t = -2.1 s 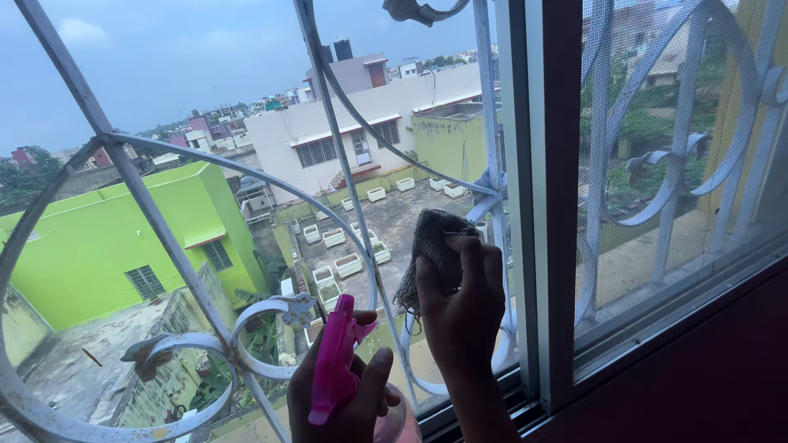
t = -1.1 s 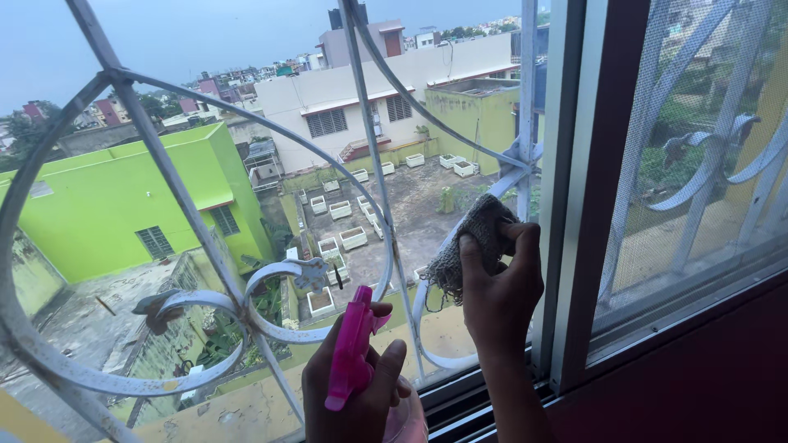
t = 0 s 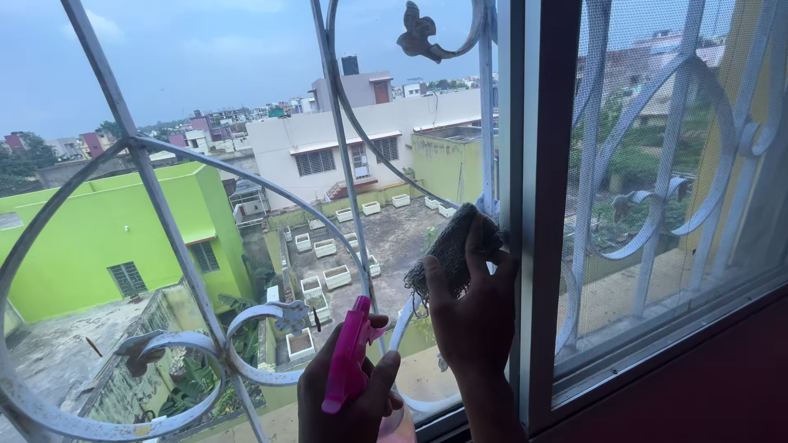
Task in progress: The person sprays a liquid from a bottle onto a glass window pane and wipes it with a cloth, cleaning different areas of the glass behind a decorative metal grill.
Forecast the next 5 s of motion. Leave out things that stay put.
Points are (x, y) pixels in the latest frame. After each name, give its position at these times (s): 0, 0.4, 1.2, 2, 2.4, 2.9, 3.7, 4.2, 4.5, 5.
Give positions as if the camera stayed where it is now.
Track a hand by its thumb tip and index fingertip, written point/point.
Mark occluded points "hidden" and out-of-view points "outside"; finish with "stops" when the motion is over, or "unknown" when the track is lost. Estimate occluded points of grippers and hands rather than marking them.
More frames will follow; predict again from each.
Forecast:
grey cleaning cloth: (456, 252) (452, 260) (457, 275) (468, 255) (464, 259) (466, 271) (466, 296) (466, 308) (471, 300) (463, 275)
right hand: (427, 259)/(477, 221) (427, 270)/(477, 230) (433, 282)/(478, 259) (450, 264)/(488, 230) (430, 276)/(484, 242) (433, 287)/(480, 261) (440, 308)/(481, 282) (450, 325)/(480, 295) (454, 319)/(490, 277) (435, 296)/(479, 259)

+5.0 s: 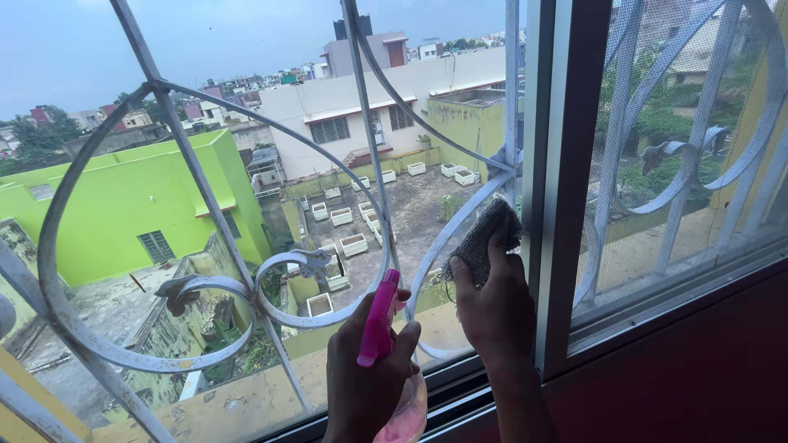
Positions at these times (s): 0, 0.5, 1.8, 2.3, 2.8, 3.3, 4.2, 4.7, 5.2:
pink spray bottle: (388, 357) (387, 357) (380, 365) (375, 370) (373, 372) (373, 371) (380, 375) (376, 377) (369, 379)
grey cleaning cloth: (484, 242) (480, 257) (479, 278) (482, 295) (480, 254) (480, 264) (478, 274) (482, 291) (481, 302)
left hand: (414, 330)/(401, 287) (414, 333)/(403, 290) (408, 338)/(400, 302) (402, 341)/(394, 305) (400, 345)/(388, 302) (400, 345)/(390, 304) (405, 349)/(399, 318) (403, 350)/(396, 317) (396, 356)/(390, 318)
right hand: (454, 263)/(500, 225) (453, 273)/(489, 252) (458, 294)/(492, 268) (464, 300)/(494, 280) (463, 269)/(505, 228) (453, 279)/(491, 255) (453, 291)/(491, 269) (459, 306)/(497, 283) (458, 318)/(496, 297)

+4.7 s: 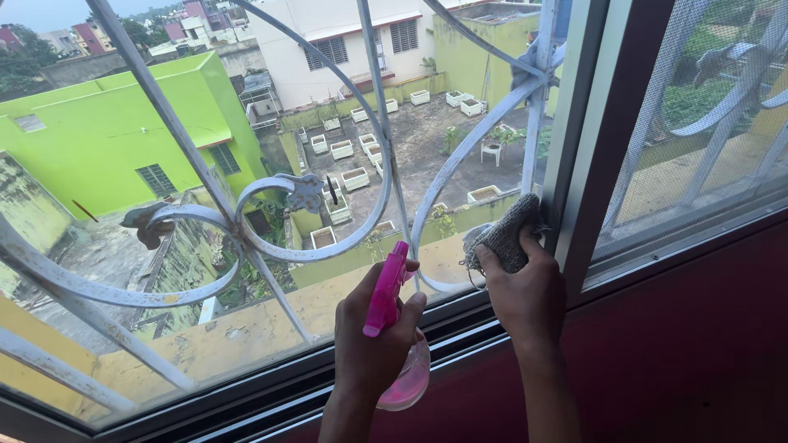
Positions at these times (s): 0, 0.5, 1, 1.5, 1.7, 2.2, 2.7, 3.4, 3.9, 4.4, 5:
grey cleaning cloth: (505, 234) (501, 245) (499, 252) (502, 253) (502, 258) (496, 261) (501, 247) (500, 255) (497, 265) (500, 272) (510, 249)
left hand: (421, 298)/(413, 263) (413, 305)/(405, 264) (414, 301)/(406, 266) (414, 304)/(407, 268) (412, 302)/(405, 265) (410, 297)/(403, 262) (407, 297)/(401, 261) (407, 300)/(401, 267) (408, 307)/(403, 269) (407, 309)/(400, 273) (407, 302)/(401, 267)
right hand: (479, 250)/(521, 226) (477, 263)/(517, 240) (476, 268)/(515, 245) (479, 268)/(519, 245) (481, 273)/(521, 251) (478, 274)/(520, 243) (478, 264)/(518, 242) (477, 268)/(517, 256) (475, 277)/(514, 264) (478, 285)/(515, 273) (491, 265)/(526, 232)

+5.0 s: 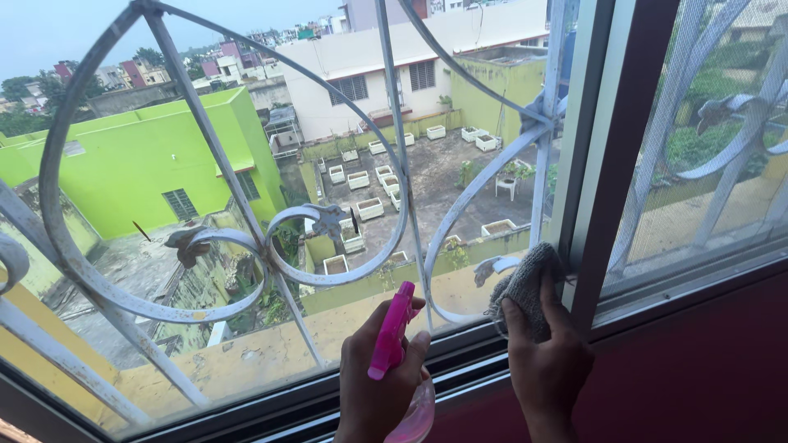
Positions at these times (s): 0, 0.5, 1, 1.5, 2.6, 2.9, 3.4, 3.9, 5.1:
pink spray bottle: (399, 364) (397, 362) (392, 367) (397, 367) (379, 359) (369, 361) (361, 361) (389, 343) (412, 362)
grey cleaning cloth: (527, 289) (536, 276) (540, 296) (537, 300) (525, 302) (522, 303) (512, 309) (559, 284) (546, 295)
left hand: (424, 337)/(419, 302) (421, 338)/(415, 300) (419, 339)/(410, 304) (422, 342)/(414, 306) (404, 335)/(398, 301) (394, 338)/(390, 303) (389, 337)/(384, 300) (412, 322)/(404, 284) (435, 338)/(426, 304)
right hand: (508, 304)/(544, 273) (513, 308)/(541, 278) (520, 313)/(543, 301) (516, 318)/(540, 304) (508, 319)/(530, 309) (506, 319)/(528, 311) (498, 324)/(520, 316) (537, 297)/(570, 297) (524, 316)/(561, 299)

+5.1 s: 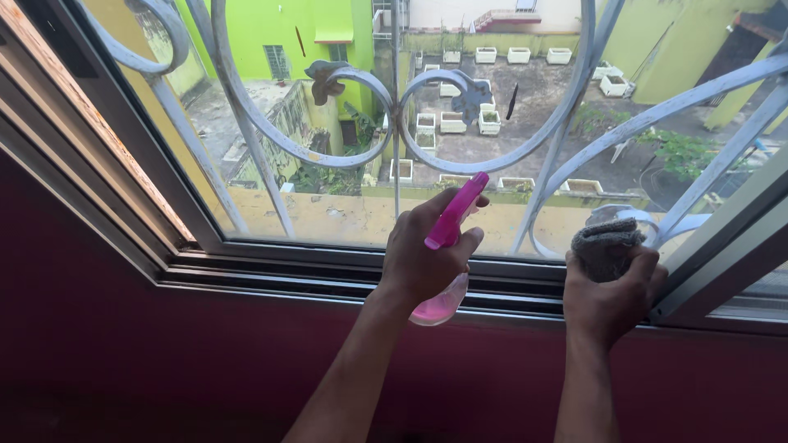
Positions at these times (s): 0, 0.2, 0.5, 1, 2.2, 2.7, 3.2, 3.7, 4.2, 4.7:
pink spray bottle: (446, 250) (448, 254) (452, 253) (449, 251) (330, 262) (321, 270) (308, 273) (265, 278) (230, 282) (221, 286)
grey cleaning cloth: (606, 246) (607, 247) (610, 249) (602, 248) (608, 270) (584, 257) (566, 261) (532, 268) (501, 273) (517, 288)
left hand: (478, 236)/(481, 200) (478, 239)/(481, 202) (484, 235)/(490, 197) (481, 235)/(485, 200) (362, 233)/(364, 211) (352, 230)/(360, 225) (334, 233)/(346, 230) (294, 240)/(306, 233) (258, 244)/(272, 238) (249, 245)/(254, 199)
right hand: (571, 259)/(622, 255) (574, 257)/(622, 251) (578, 254)/(626, 250) (571, 254)/(615, 253) (578, 267)/(648, 272) (558, 263)/(614, 239) (539, 262)/(587, 251) (511, 267)/(554, 261) (481, 272)/(525, 267) (501, 275)/(547, 276)

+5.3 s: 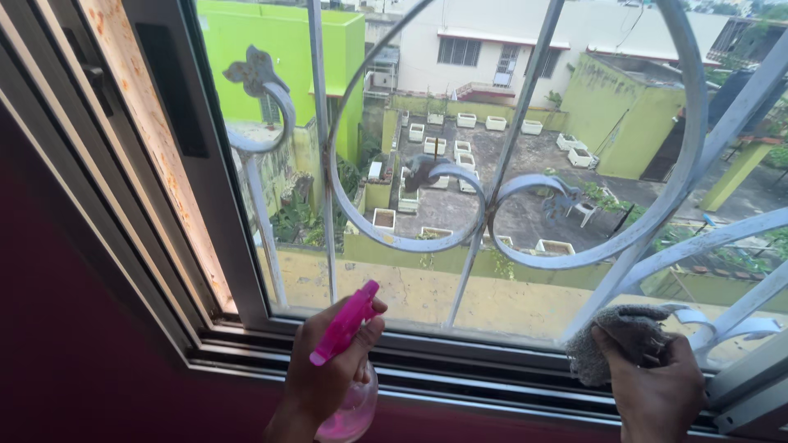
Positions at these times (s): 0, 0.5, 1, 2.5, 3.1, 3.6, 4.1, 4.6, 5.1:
pink spray bottle: (346, 362) (356, 358) (335, 357) (355, 351) (366, 352) (365, 349) (372, 337) (355, 339) (342, 336)
grey cleaning cloth: (618, 341) (602, 339) (591, 332) (619, 347) (614, 344) (613, 344) (608, 347) (603, 352) (589, 354)
sliding glass window pane: (490, 170) (488, 188) stops
left hand: (380, 320)/(383, 311) (388, 313)/(389, 308) (368, 310)/(370, 306) (383, 297)/(382, 294) (393, 297)/(391, 295) (396, 297)/(394, 292) (403, 290)/(401, 288) (388, 290)/(389, 288) (379, 289)/(383, 289)
right hand: (597, 329)/(633, 333) (583, 332)/(612, 321) (569, 327)/(611, 327) (601, 342)/(640, 346) (590, 333)/(633, 340) (590, 333)/(634, 337) (582, 338)/(626, 339) (579, 341)/(623, 348) (565, 345)/(608, 351)

